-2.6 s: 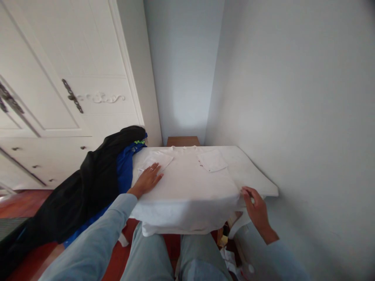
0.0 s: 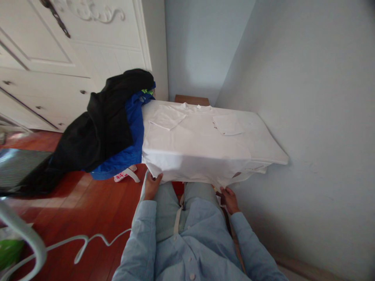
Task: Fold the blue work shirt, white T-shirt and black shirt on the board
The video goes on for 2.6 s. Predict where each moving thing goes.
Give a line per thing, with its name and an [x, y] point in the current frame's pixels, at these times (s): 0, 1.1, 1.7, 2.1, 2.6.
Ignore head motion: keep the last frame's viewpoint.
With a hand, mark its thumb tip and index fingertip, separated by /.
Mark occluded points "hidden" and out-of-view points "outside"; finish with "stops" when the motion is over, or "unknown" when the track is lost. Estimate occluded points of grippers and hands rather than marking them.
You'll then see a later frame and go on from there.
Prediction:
white T-shirt: [193, 144] [193, 150] [195, 149] [194, 150] [195, 153]
left hand: [161, 174]/[157, 172] [150, 191]/[145, 188] [149, 190]/[145, 199] [145, 195]/[145, 186] [138, 187]/[140, 181]
right hand: [221, 187]/[220, 188] [226, 194]/[227, 194] [233, 197]/[234, 198] [231, 199]/[232, 198] [245, 197]/[243, 197]

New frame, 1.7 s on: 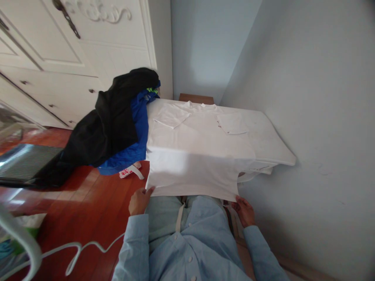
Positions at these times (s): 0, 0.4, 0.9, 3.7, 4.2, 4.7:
white T-shirt: [198, 148] [197, 149] [198, 152] [213, 133] [211, 126] [202, 133]
left hand: [153, 187]/[149, 196] [149, 192]/[148, 183] [142, 183]/[144, 178] [152, 89]/[147, 92] [157, 75]/[152, 78] [168, 98]/[163, 101]
right hand: [236, 197]/[237, 199] [234, 199]/[235, 198] [249, 198]/[246, 197] [296, 99]/[289, 104] [281, 84]/[278, 88] [236, 107]/[237, 108]

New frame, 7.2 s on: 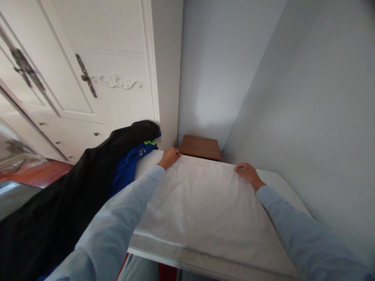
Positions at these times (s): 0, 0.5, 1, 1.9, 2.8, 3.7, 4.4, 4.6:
white T-shirt: [206, 205] [201, 205] [206, 206] [199, 213] [199, 217] stops
left hand: [181, 154]/[179, 157] [153, 165]/[150, 165] [138, 209]/[138, 199] [120, 224]/[127, 209] [124, 219]/[130, 205] [132, 220]/[131, 204] [162, 237]/[166, 208] [168, 217]/[169, 197]
right hand: [236, 169]/[235, 170] [266, 196]/[267, 191] [280, 241]/[277, 229] [294, 260]/[289, 249] outside/[285, 254] [297, 265]/[294, 249] [266, 272]/[256, 239] [272, 262]/[259, 235]

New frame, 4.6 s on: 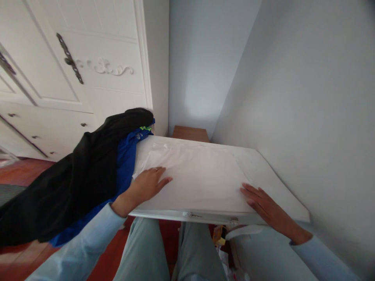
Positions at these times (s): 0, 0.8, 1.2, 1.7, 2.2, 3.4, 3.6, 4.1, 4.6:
left hand: [170, 179]/[168, 168] [170, 154]/[167, 147] [159, 152]/[160, 147] [154, 149]/[154, 145] [175, 178]/[173, 165] [164, 174]/[165, 163] stops
right hand: [246, 201]/[238, 188] [214, 158]/[214, 153] [229, 162]/[229, 155] [242, 170]/[243, 165] [200, 160]/[200, 154] [237, 150]/[233, 148] [231, 164]/[229, 155] [244, 171]/[244, 162] [223, 167]/[221, 155]

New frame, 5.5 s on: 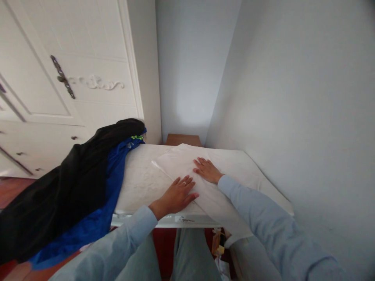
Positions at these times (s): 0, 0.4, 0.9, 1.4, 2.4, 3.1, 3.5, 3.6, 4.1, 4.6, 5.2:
white T-shirt: [205, 184] [227, 187] [241, 188] [240, 191] [233, 183] [227, 170] stops
black shirt: [69, 187] [69, 187] [69, 187] [69, 187] [69, 187] [69, 187] [69, 187] [69, 187] [69, 187] [69, 187] [85, 173]
left hand: [197, 196]/[196, 184] [221, 202]/[217, 187] [234, 220]/[232, 197] [228, 232]/[231, 200] [228, 226]/[231, 200] [178, 166]/[184, 170] [167, 162]/[171, 161] [168, 163]/[172, 161] [169, 164]/[173, 161] [170, 166]/[174, 163] [87, 157]/[81, 157]
right hand: [193, 169]/[194, 161] [212, 164]/[217, 159] [229, 166]/[236, 163] [226, 165]/[233, 163] [223, 149]/[224, 151] [171, 155]/[172, 160] [174, 157]/[173, 163] [173, 158]/[173, 163] [172, 161]/[173, 165] stops

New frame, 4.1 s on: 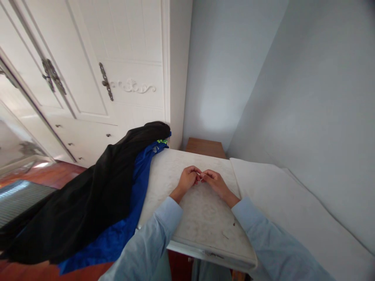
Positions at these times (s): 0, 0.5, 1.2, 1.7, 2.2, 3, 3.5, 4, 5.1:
black shirt: [98, 195] [98, 195] [115, 178] [181, 185] [203, 217] [211, 241] [209, 223] [209, 215] outside
left hand: [196, 177]/[200, 174] [197, 179]/[201, 176] [118, 158]/[113, 158] [215, 179]/[210, 181] unknown
right hand: [201, 174]/[200, 178] [201, 175]/[201, 180] [202, 175]/[200, 178] [210, 168]/[196, 173] [207, 172]/[205, 165] [207, 183]/[202, 170] unknown

